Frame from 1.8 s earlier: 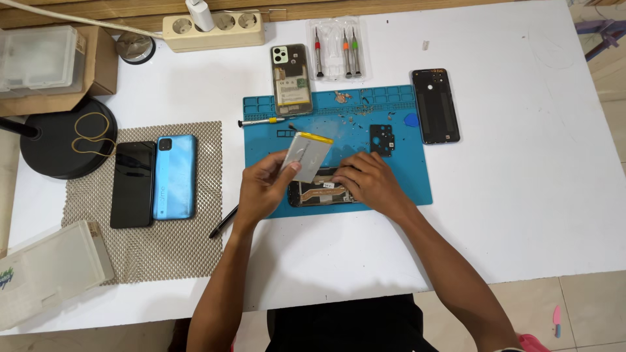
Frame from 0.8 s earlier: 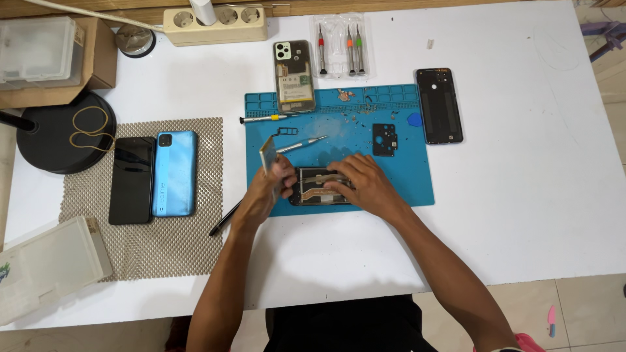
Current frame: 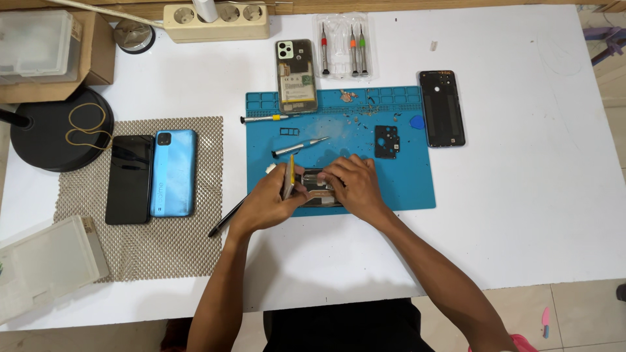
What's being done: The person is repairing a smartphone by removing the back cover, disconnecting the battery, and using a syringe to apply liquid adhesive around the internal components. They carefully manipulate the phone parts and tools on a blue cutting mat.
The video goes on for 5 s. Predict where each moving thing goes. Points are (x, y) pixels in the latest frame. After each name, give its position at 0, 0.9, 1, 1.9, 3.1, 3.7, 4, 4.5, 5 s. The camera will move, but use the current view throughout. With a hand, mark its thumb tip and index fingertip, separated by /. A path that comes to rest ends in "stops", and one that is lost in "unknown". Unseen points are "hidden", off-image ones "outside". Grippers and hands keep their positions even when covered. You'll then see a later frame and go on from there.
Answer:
silver phone battery with yellow edge: (290, 176) (287, 174) (291, 177) (298, 177) (329, 179) (329, 180) (334, 181) (327, 184) (326, 183)
left hand: (305, 197)/(299, 178) (305, 194)/(304, 179) (308, 199)/(301, 182) (313, 196)/(310, 162) (326, 199)/(329, 193) (325, 202)/(330, 194) (328, 206)/(332, 196) (319, 194)/(330, 185) (323, 199)/(330, 185)
right hand: (324, 178)/(323, 178) (323, 180)/(323, 175) (327, 176)/(322, 173) (347, 177)/(334, 175) (339, 166)/(335, 160) (341, 164)/(336, 159) (340, 165)/(337, 158) (341, 166)/(337, 160) (338, 215)/(336, 196)

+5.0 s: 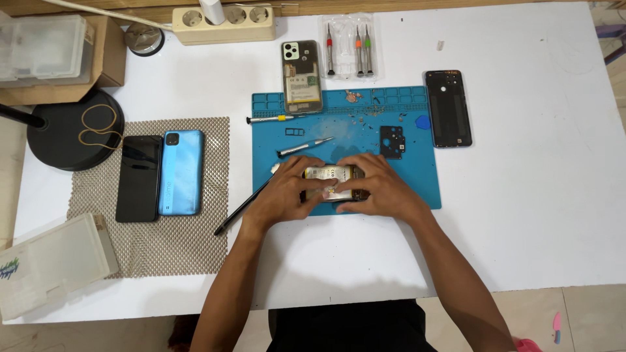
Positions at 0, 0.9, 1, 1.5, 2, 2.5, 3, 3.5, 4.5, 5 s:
silver phone battery with yellow edge: (329, 183) (329, 184) (343, 181) stops
small black motherboard cover: (392, 142) (392, 142) (392, 142) (391, 141) (391, 148) (364, 182) stops
left hand: (326, 198)/(333, 184) (326, 205)/(326, 174) (325, 205)/(326, 173) (327, 203)/(324, 171) (327, 203)/(326, 170) (327, 204)/(326, 170) (327, 203)/(325, 169) (349, 209)/(345, 171) (359, 213)/(356, 178) (358, 202)/(354, 171)
right hand: (341, 215)/(340, 196) (335, 200)/(336, 170) (351, 185)/(353, 153) (382, 164)/(391, 124) (381, 173)/(389, 127) (362, 209)/(356, 175) (365, 205)/(360, 176) (367, 208)/(360, 177) (367, 208)/(361, 180) (367, 202)/(359, 176)

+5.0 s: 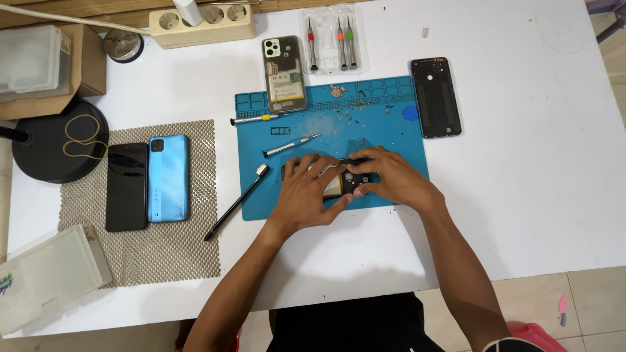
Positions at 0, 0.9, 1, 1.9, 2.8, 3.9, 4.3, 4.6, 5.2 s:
silver screwdriver with blue band: (291, 145) (291, 145) (291, 145) (291, 145) (285, 149) (302, 134) (304, 136) (323, 150) (311, 148)
left hand: (348, 200)/(342, 169) (347, 196)/(343, 170) (348, 195)/(343, 171) (350, 198)/(344, 167) (268, 159)/(267, 150) (318, 133)/(317, 103) (315, 144)/(286, 111) (333, 159)/(306, 127) (316, 159)/(318, 132)
right hand: (358, 199)/(349, 173) (364, 200)/(354, 158) (365, 200)/(361, 160) (361, 202)/(357, 167) (381, 151)/(383, 147) (367, 153)/(369, 152) (355, 168)/(359, 155) (351, 171)/(355, 156) (367, 160)/(367, 150)

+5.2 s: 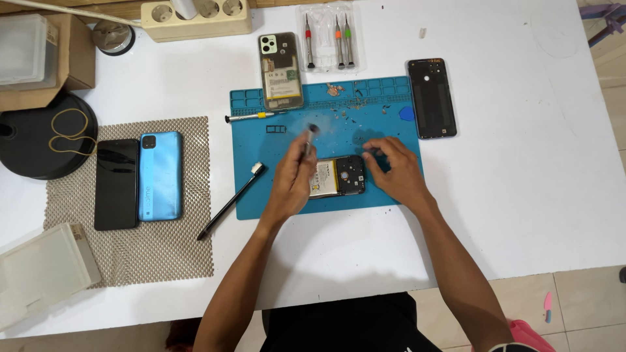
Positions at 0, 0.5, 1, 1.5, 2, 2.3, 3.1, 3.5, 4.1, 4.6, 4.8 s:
silver screwdriver with blue band: (309, 144) (330, 182) (327, 176) (327, 176) (330, 176) (326, 171) (323, 166) (323, 165) (323, 166) (325, 167) (328, 169)
left hand: (314, 155)/(317, 128) (337, 189)/(333, 184) (335, 186)/(327, 181) (336, 185)/(327, 183) (333, 187)/(328, 182) (334, 190)/(327, 184) (336, 185)/(329, 181) (340, 185)/(327, 182) stops
right hand: (366, 157)/(365, 147) (348, 201)/(342, 163) (343, 196)/(342, 155) (337, 193)/(341, 158) (339, 197)/(342, 158) (333, 196)/(342, 159) (358, 206)/(336, 181) (360, 206)/(330, 180) (360, 207)/(341, 183) (354, 208)/(347, 188) (349, 207)/(342, 185)

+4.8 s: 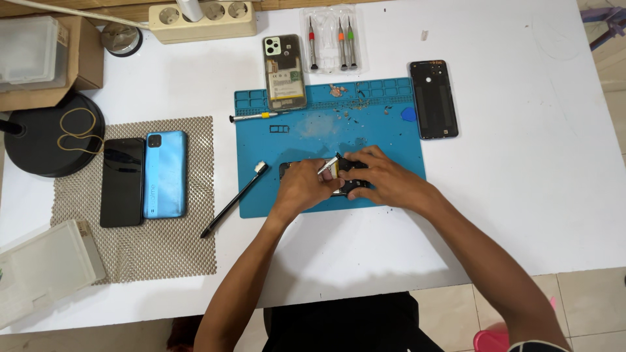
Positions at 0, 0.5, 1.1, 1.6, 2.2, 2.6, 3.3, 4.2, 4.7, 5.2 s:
silver screwdriver with blue band: (328, 165) (330, 162) (331, 157) (329, 158) (330, 163) (332, 164) (330, 164) (336, 161) (330, 152) (334, 154)
left hand: (341, 184)/(327, 183) (341, 191)/(327, 185) (342, 182)/(325, 180) (335, 185)/(325, 179) (337, 191)/(326, 184) (338, 189)/(329, 183) (340, 188)/(328, 186) (351, 194)/(333, 178) (348, 177)/(329, 174) (346, 179)/(328, 177)
right hand: (349, 203)/(342, 182) (350, 203)/(343, 175) (348, 201)/(344, 164) (350, 199)/(347, 164) (354, 197)/(345, 166) (355, 197)/(346, 169) (351, 198)/(342, 172) (363, 196)/(357, 166) (361, 196)/(356, 162) (369, 162)/(371, 147)

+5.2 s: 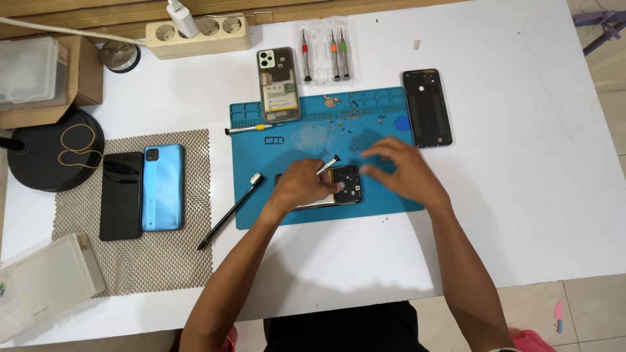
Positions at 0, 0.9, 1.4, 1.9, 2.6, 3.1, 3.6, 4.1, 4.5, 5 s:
silver screwdriver with blue band: (328, 165) (307, 138) (302, 141) (314, 147) (312, 149) (317, 150) (322, 151) (331, 154) stops
left hand: (340, 190)/(322, 187) (311, 146)/(322, 137) (313, 148)/(313, 136) (322, 155)/(292, 126) (323, 158)/(294, 130) (328, 162)/(303, 131) (330, 163)/(310, 132) (336, 166)/(329, 138) (334, 166)/(330, 139) (333, 168)/(333, 142)
right hand: (362, 173)/(363, 158) (368, 151)/(369, 150) (354, 160)/(357, 155) (350, 163)/(352, 155) (348, 166)/(351, 153) (347, 167)/(350, 153) (343, 167)/(347, 154) (344, 172)/(343, 160) stops

